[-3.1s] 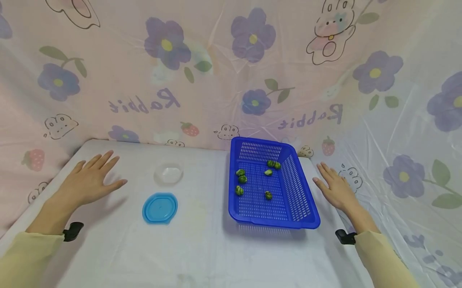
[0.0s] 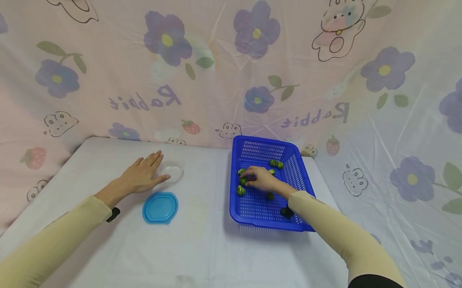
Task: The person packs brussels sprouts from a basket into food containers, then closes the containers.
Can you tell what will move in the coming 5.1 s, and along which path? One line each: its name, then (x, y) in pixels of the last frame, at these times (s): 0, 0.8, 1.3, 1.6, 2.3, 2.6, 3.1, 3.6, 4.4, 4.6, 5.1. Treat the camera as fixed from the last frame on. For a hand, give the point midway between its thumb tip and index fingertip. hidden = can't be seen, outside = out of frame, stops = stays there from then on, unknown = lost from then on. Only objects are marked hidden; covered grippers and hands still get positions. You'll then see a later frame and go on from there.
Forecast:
green brussels sprout: (243, 181) (247, 172) (245, 149) (233, 143) (189, 141) (178, 152) (173, 166) (173, 174) stops
right hand: (245, 182) (250, 172) (248, 150) (235, 142) (190, 141) (177, 152) (173, 166) (173, 167) (215, 145) (234, 147) (245, 164)

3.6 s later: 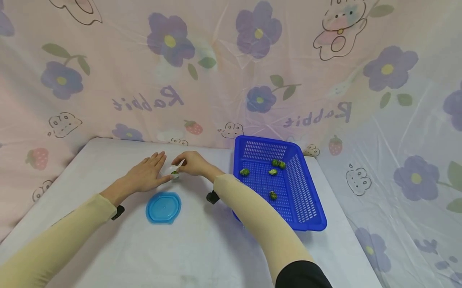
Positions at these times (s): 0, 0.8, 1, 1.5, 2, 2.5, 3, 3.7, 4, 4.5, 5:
green brussels sprout: (245, 172) (245, 172) (245, 172) (245, 172) (245, 172) (246, 172) (249, 162) (234, 144) (219, 140) (193, 143) (179, 155)
right hand: (175, 167) (218, 145) (237, 147) (247, 164) (246, 172) (247, 172) (251, 162) (237, 143) (221, 140) (194, 143) (180, 156)

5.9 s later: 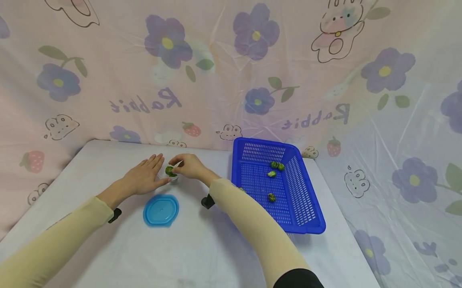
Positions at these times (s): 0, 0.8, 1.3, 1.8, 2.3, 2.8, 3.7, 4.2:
right hand: (171, 168) (180, 150) (213, 143) (238, 162) (244, 180) (243, 191) (243, 198) (246, 188)

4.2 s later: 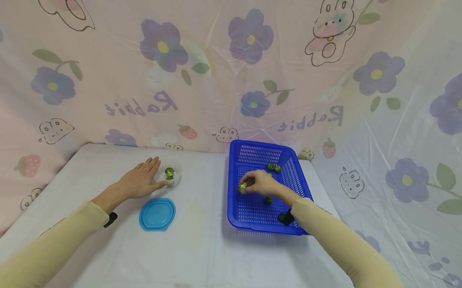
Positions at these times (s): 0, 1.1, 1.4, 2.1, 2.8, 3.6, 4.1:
green brussels sprout: (243, 187) (217, 157) (201, 154) (176, 161) (170, 171) stops
right hand: (242, 190) (218, 159) (201, 156) (175, 162) (168, 171) (169, 167) (175, 154)

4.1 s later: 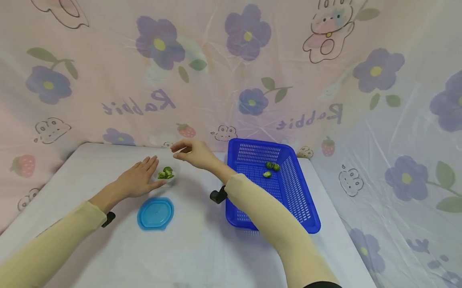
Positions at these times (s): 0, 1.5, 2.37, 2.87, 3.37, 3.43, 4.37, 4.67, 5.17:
dark green brussels sprout: (267, 198) (267, 198) (267, 198) (267, 198) (260, 191) (258, 190) (235, 164) (220, 159) (190, 153)
right hand: (173, 153) (264, 179) (267, 197) (267, 200) (259, 193) (257, 192) (234, 166) (219, 159) (189, 154)

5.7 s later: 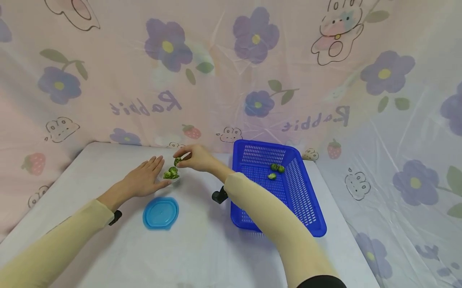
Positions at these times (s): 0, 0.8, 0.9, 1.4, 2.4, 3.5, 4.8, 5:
dark green brussels sprout: (178, 162) (171, 171) stops
right hand: (176, 162) (169, 173) (169, 172) (167, 164) (213, 149) (270, 160) (274, 175) (273, 173)

